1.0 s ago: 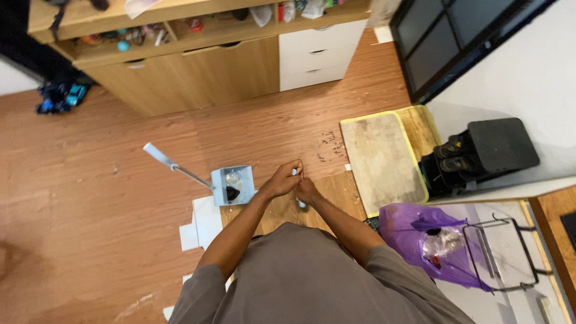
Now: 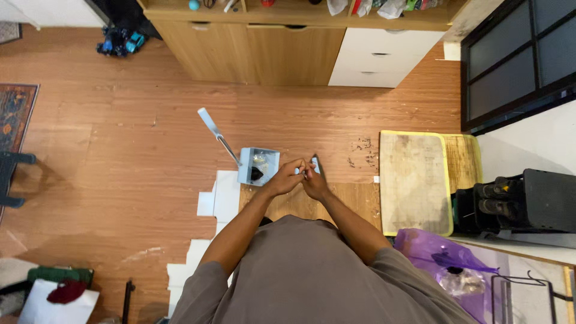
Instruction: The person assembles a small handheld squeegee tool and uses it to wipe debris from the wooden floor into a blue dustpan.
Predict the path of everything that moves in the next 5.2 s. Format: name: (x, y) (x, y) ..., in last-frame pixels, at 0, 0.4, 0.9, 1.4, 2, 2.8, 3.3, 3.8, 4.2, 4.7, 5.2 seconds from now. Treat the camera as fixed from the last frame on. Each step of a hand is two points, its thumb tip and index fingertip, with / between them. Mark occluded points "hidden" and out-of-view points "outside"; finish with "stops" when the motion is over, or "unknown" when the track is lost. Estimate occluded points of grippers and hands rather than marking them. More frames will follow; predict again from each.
broom with light blue head: (314, 166) (281, 167) (271, 155) (276, 134) (313, 108) (285, 79) (228, 64) (244, 54) (285, 49) (254, 51) (266, 47)
left hand: (301, 176)/(299, 173) (271, 169)/(277, 163) (270, 175)/(276, 170) (296, 159)/(296, 158) (346, 128)/(343, 130) (324, 94)/(329, 96) (280, 84)/(281, 86) (279, 72)/(280, 76) (308, 65)/(308, 71) (298, 54)/(296, 60) (292, 49)/(293, 57)
right hand: (299, 177)/(297, 169) (279, 171)/(279, 160) (273, 174)/(273, 169) (288, 157)/(293, 151) (324, 129)/(322, 123) (306, 105)/(305, 101) (259, 87)/(256, 88) (257, 72)/(254, 75) (287, 70)/(284, 74) (273, 67)/(270, 72) (279, 55)/(275, 61)

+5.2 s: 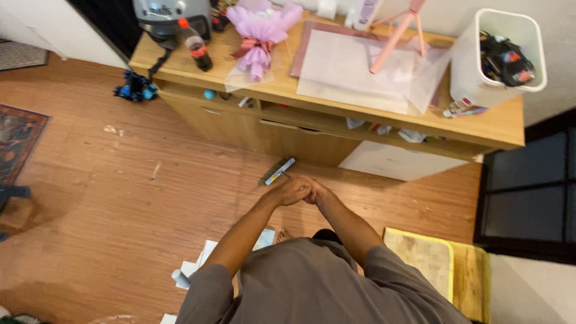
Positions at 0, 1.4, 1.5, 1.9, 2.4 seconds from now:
broom with light blue head: (283, 173) (361, 191) (375, 194) (419, 208) (453, 241)
left hand: (309, 193)/(309, 199) (408, 197)/(401, 201) (422, 199)/(415, 202) (473, 208)/(467, 214) (520, 220)/(509, 226)
right hand: (296, 177)/(290, 180) (371, 194)/(376, 185) (385, 197)/(388, 189) (427, 206)/(430, 196) outside

